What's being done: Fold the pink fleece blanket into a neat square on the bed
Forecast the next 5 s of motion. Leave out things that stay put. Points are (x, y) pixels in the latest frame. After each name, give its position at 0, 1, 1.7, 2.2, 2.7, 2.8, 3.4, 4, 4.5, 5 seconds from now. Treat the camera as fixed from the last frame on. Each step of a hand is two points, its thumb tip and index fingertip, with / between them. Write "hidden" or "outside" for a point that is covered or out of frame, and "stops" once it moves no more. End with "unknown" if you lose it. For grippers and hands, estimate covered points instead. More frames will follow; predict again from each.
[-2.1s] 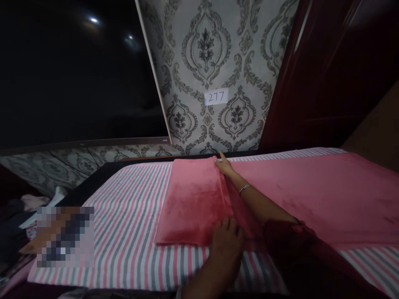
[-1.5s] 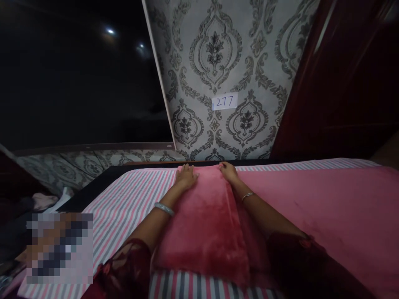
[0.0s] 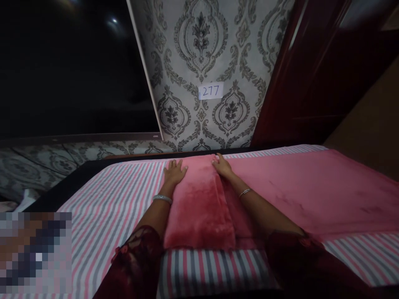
pink fleece blanket: (268, 189) (268, 193) (266, 195) (269, 196) (268, 195) (269, 195) (268, 195) (258, 193) (260, 192) (263, 191)
right hand: (212, 161)/(216, 154) (217, 187)/(217, 169) (226, 210)/(230, 211) (231, 210)/(234, 210) (230, 216)/(236, 220) (231, 217)/(233, 216) (193, 194)/(198, 176) (199, 194)/(207, 178) stops

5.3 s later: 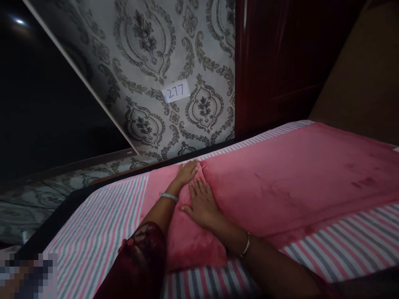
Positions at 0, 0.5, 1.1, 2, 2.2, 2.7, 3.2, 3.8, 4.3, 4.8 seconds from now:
pink fleece blanket: (252, 189) (252, 192) (248, 194) (242, 200) (242, 201) (221, 194) (206, 196) (177, 219) (164, 226) (181, 223)
left hand: (197, 168)/(199, 161) (198, 168)/(200, 161) (200, 167)/(199, 160) (149, 228)/(149, 224) (145, 249)/(150, 231) (147, 259)/(145, 228) (146, 263)/(141, 241) (121, 277)/(115, 239) outside/(48, 286) (120, 257)/(116, 232)
right hand: (180, 205)/(190, 184) (188, 236)/(188, 205) (196, 252)/(192, 217) (196, 249)/(192, 220) (196, 230)/(190, 214) (150, 198)/(141, 199) (153, 188)/(155, 191) (148, 167)/(144, 167) (106, 206)/(95, 201) (150, 186)/(145, 179)

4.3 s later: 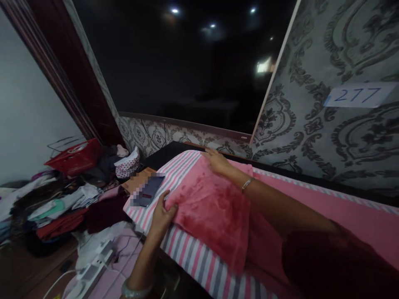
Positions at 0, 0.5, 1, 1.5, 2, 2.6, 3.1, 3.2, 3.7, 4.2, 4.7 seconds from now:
pink fleece blanket: (268, 220) (286, 233) (298, 242) (277, 213) (321, 209) (317, 213) (312, 211) (315, 210) (318, 212) (284, 206) (275, 229)
left hand: (178, 200)/(170, 188) (226, 212)/(223, 190) (241, 222)/(242, 202) unknown
right hand: (209, 162)/(202, 153) (246, 171)/(241, 161) (250, 179)/(247, 170) (394, 250)/(384, 228) unknown

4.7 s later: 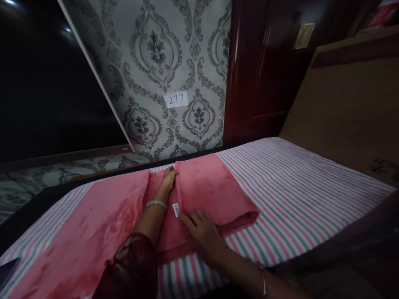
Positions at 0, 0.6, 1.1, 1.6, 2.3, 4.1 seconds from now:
pink fleece blanket: (165, 220) (166, 217) (166, 216) (165, 216) (163, 225) (165, 211)
left hand: (179, 171)/(175, 161) (179, 171)/(173, 162) (178, 170)/(171, 162) (183, 180)/(169, 168) (181, 196)/(167, 182) (176, 168)/(172, 160)
right hand: (191, 227)/(179, 212) (186, 226)/(176, 212) (184, 232)/(174, 218) (243, 238)/(233, 226) (238, 227)/(235, 219) (249, 228)/(240, 222)

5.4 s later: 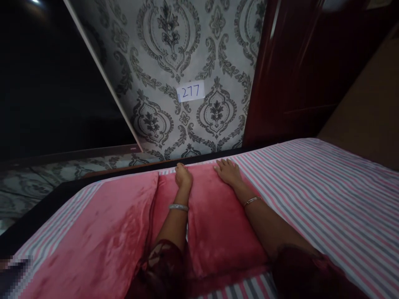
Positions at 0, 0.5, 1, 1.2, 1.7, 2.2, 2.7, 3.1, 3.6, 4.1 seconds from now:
pink fleece blanket: (165, 214) (172, 228) (173, 234) (167, 224) (167, 226) (167, 229) (166, 230) (163, 236) (167, 231) (168, 229)
left hand: (185, 169)/(185, 166) (188, 176)/(178, 169) (194, 195)/(185, 179) (203, 209)/(187, 189) (202, 232)/(188, 203) (210, 255)/(186, 211) (204, 259)/(184, 212) (208, 249)/(201, 216) (215, 260)/(213, 229) (213, 271)/(217, 238)
right hand: (215, 166)/(216, 161) (221, 173)/(221, 163) (227, 191)/(226, 179) (230, 195)/(227, 181) (229, 212)/(224, 194) stops

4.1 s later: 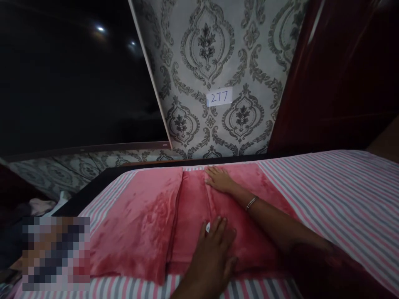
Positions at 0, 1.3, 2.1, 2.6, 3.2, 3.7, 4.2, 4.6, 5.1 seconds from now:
pink fleece blanket: (190, 216) (193, 222) (195, 221) (201, 211) (198, 213) (198, 212) (193, 213) (192, 214) (190, 211)
left hand: (231, 260)/(237, 232) (165, 254)/(169, 234) (168, 253)/(179, 232) (191, 244)/(195, 229) (218, 248)/(207, 216) (219, 245)/(208, 218) (201, 250)/(203, 225) (233, 243)/(225, 213) (231, 242)/(225, 215)
right hand: (205, 181)/(204, 169) (183, 187)/(182, 179) (181, 184)/(180, 173) (204, 171)/(199, 165) (212, 169)/(210, 164) (211, 167)/(210, 166) (206, 168)/(205, 167) (204, 178)/(202, 168) (203, 177)/(202, 167)

